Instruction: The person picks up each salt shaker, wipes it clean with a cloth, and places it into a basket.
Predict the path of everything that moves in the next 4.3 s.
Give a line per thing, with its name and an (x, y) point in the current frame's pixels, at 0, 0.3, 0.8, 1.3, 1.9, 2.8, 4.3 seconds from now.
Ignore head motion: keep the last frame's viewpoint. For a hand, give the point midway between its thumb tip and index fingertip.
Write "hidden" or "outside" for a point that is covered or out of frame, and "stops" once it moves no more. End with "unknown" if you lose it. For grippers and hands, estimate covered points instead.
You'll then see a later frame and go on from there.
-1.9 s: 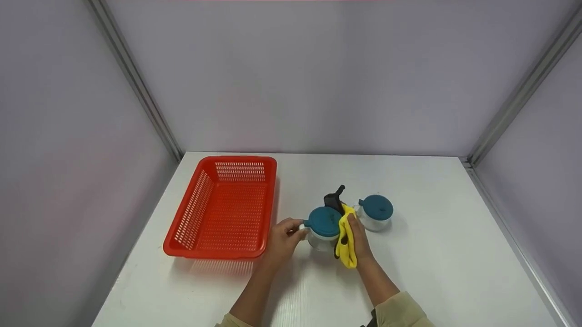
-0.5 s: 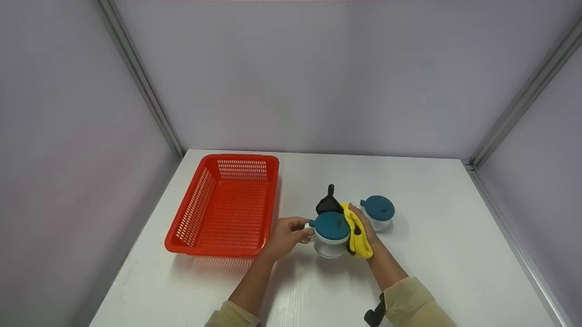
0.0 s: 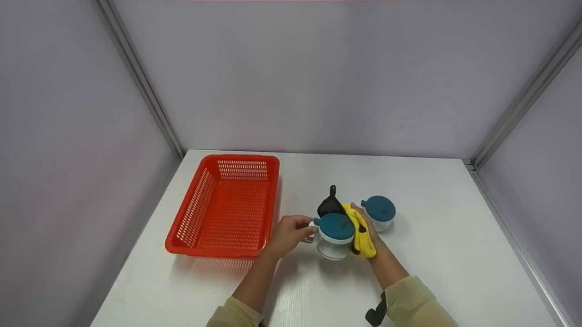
glass shaker with teal lid: (336, 235) (336, 239) (335, 234) (333, 225) (330, 220) (323, 217) (317, 217)
yellow and dark gray cloth: (358, 229) (359, 229) (357, 226) (357, 226) (349, 226) (336, 225) (328, 222)
right hand: (345, 208) (343, 209) (346, 206) (353, 205) (356, 207) (332, 213) (316, 215)

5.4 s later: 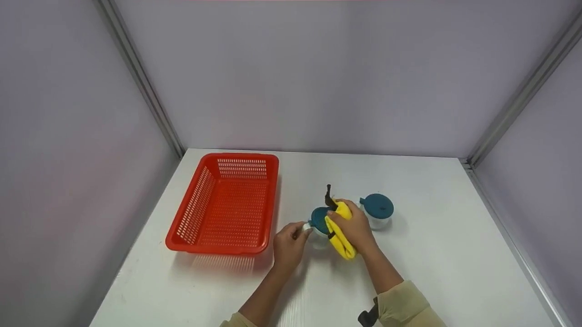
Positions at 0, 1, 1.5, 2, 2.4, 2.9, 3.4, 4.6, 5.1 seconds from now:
glass shaker with teal lid: (321, 223) (319, 221) (319, 216) (319, 213) stops
yellow and dark gray cloth: (339, 228) (335, 232) (329, 229) (326, 230) (323, 233) (322, 233) (326, 229) (323, 235) (323, 235)
left hand: (308, 227) (302, 220) stops
right hand: (331, 205) (340, 211) (328, 214) (326, 217) (322, 222) (322, 222) (325, 218) (322, 224) (323, 224)

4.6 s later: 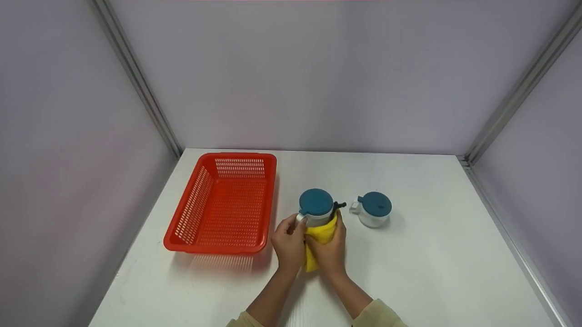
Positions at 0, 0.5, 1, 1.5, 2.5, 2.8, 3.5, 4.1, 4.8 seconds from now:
yellow and dark gray cloth: (321, 233) (321, 233) (324, 229) (325, 229) (323, 231) (321, 232) (327, 236) (332, 239) (340, 241)
right hand: (320, 222) (321, 222) (324, 217) (324, 216) (325, 218) (329, 217) (338, 216) (338, 213) (340, 211)

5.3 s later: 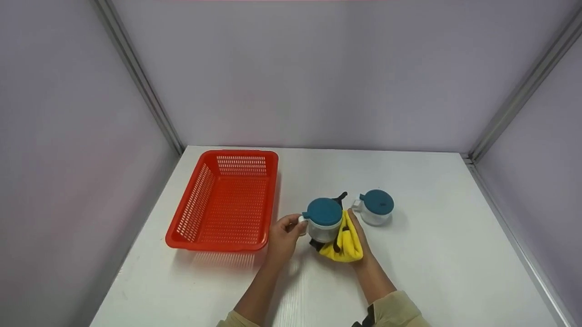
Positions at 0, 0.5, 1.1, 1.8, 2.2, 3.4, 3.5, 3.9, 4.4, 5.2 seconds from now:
glass shaker with teal lid: (324, 220) (324, 220) (324, 223) (327, 226) (329, 229) (328, 229) (327, 230) (327, 231) (324, 230) (331, 231)

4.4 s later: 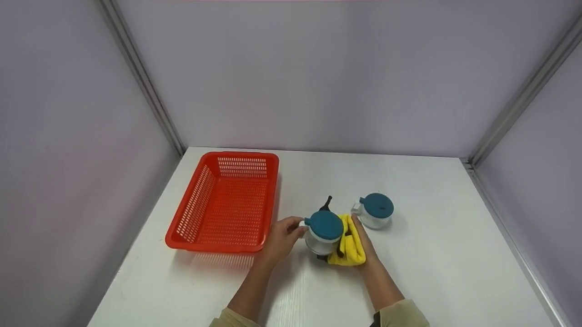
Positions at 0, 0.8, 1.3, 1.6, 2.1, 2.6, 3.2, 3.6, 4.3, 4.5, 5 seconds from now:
glass shaker with teal lid: (324, 233) (331, 234) (332, 234) (332, 233) (334, 235) (334, 238) (337, 242) (337, 246) (333, 235) (330, 230) (324, 220)
yellow and dark gray cloth: (348, 244) (354, 244) (357, 245) (357, 241) (356, 234) (358, 232) (359, 230) (361, 231) (356, 228) (353, 226) (342, 225)
left hand: (307, 225) (313, 227) (314, 228) (313, 225) (316, 229) (316, 230) (318, 233) (319, 235) (314, 228) (312, 224) (309, 221)

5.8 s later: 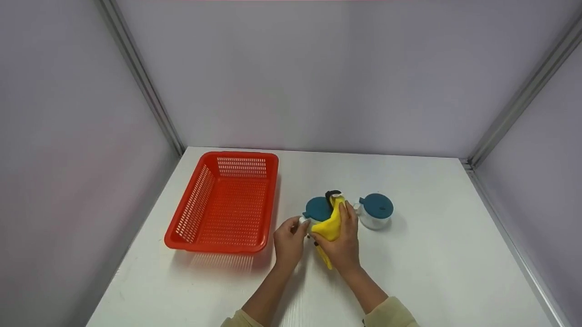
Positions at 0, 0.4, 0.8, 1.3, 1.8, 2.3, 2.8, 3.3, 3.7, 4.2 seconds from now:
yellow and dark gray cloth: (330, 226) (329, 227) (333, 225) (334, 221) (325, 217) (326, 222) (337, 224) (346, 218) (347, 223) (354, 228)
right hand: (325, 217) (325, 219) (330, 216) (331, 212) (319, 205) (316, 203) (328, 199) (345, 195) (347, 201) (354, 207)

